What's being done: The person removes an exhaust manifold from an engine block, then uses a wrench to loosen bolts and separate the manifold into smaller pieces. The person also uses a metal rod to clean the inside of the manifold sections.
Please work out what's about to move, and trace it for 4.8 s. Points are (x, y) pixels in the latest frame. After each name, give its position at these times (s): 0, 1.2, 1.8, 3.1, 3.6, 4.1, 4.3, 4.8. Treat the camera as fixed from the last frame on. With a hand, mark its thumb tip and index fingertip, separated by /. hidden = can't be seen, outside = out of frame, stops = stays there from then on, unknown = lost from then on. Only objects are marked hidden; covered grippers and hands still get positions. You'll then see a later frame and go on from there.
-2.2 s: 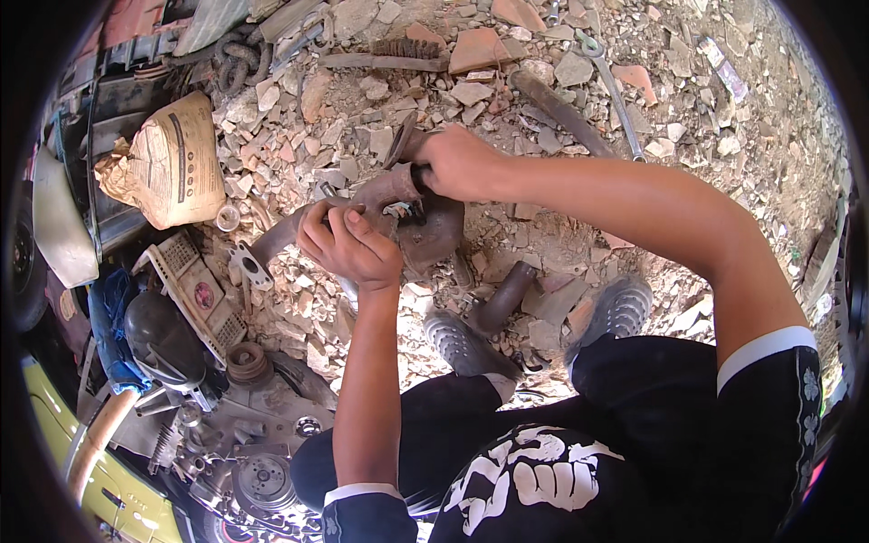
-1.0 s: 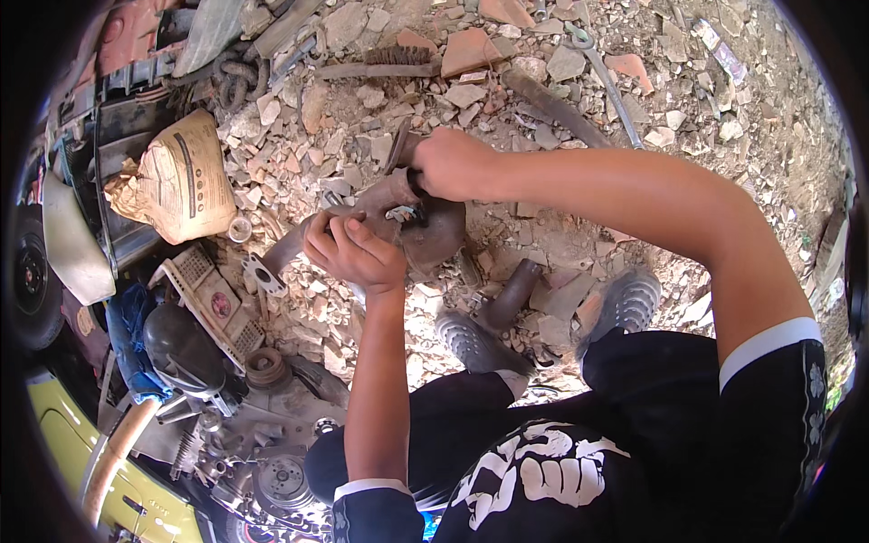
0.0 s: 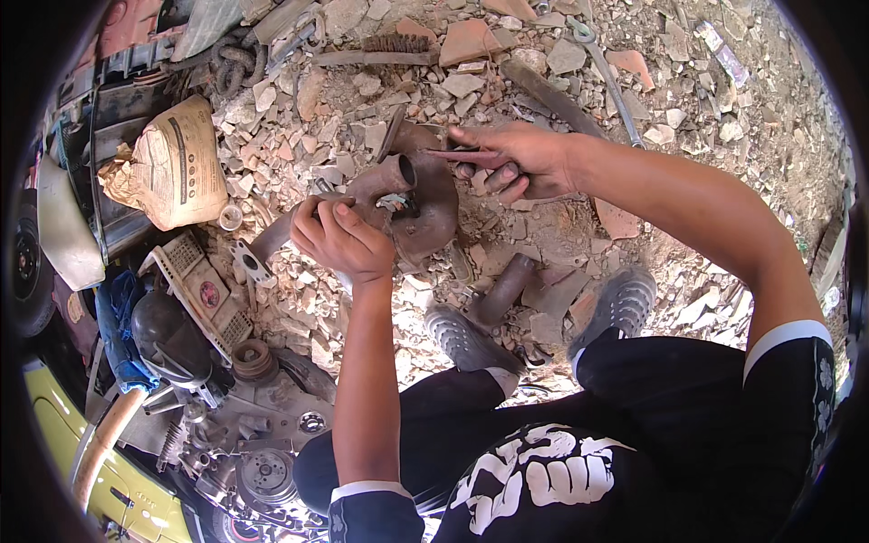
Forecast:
folded piece of sandpaper: (466, 157) (426, 171) (421, 163) (405, 175) hidden hidden hidden (401, 166)
left hand: (342, 204)/(342, 202) (345, 204)/(345, 202) (345, 201)/(344, 201) (334, 208)/(333, 210) (336, 205)/(334, 205) (331, 214)/(326, 213) (329, 211)/(323, 210) (334, 205)/(331, 205)
right hand: (450, 131)/(464, 168) (419, 188)/(409, 191) (414, 159)/(403, 165) (401, 157)/(402, 170) (414, 187)/(410, 184) (394, 173)/(393, 188) (390, 192)/(383, 190) (408, 161)/(404, 168)

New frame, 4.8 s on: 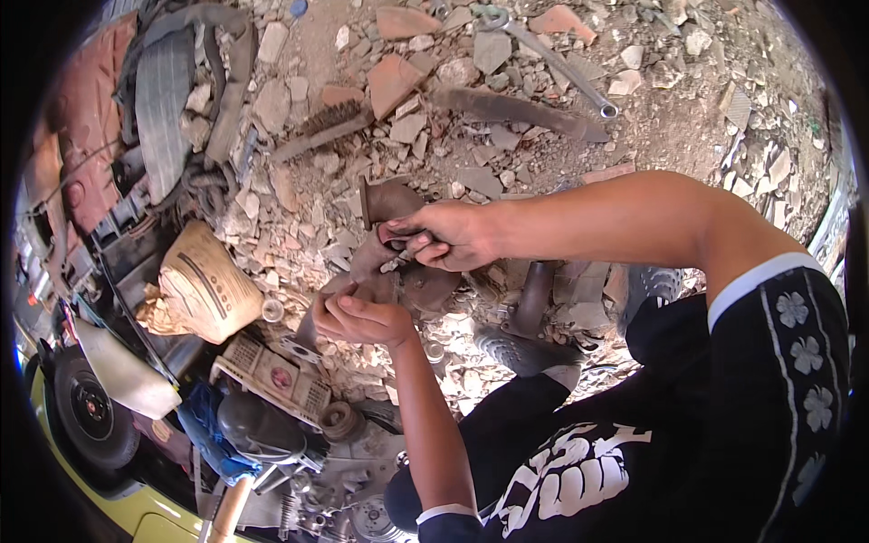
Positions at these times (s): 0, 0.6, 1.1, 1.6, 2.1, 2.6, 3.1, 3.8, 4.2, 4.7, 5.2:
left hand: (344, 297)/(346, 288) (348, 298)/(348, 291) (350, 295)/(357, 292) (341, 299)/(341, 294) (334, 301)/(341, 294) (350, 299)/(355, 293) (344, 295)/(345, 287) (355, 279)/(353, 279) (350, 290)/(355, 285) stops
right hand: (392, 225)/(391, 235) (423, 237)/(421, 238) (396, 228)/(401, 241) (416, 248)/(414, 236) (389, 238)/(390, 247) (419, 252)/(413, 247) (389, 241)/(390, 251) (406, 199)/(401, 204) (391, 241)/(391, 244) (388, 221)/(382, 231) (384, 227)/(394, 243)

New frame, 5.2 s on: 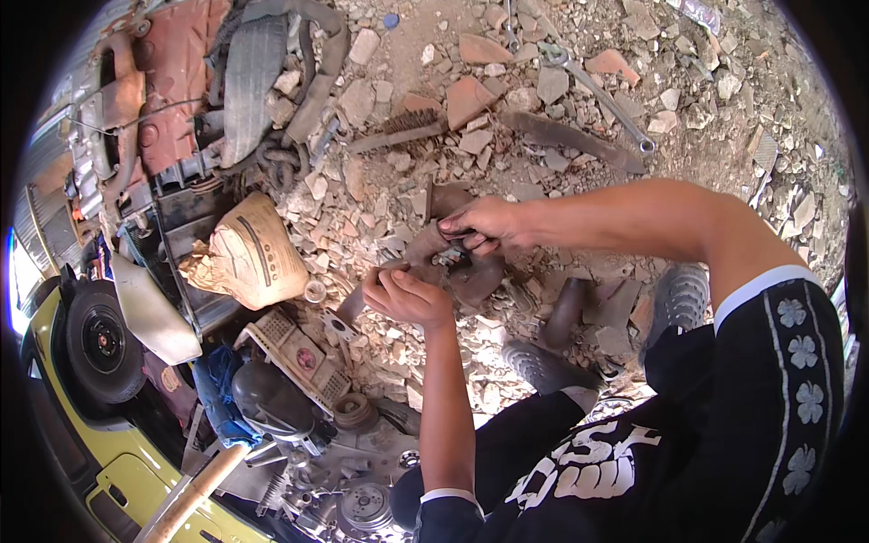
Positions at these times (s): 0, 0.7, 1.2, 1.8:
right hand: (441, 222)/(448, 237) (463, 236)/(458, 231) (466, 241)/(454, 234) (472, 218)/(460, 212)

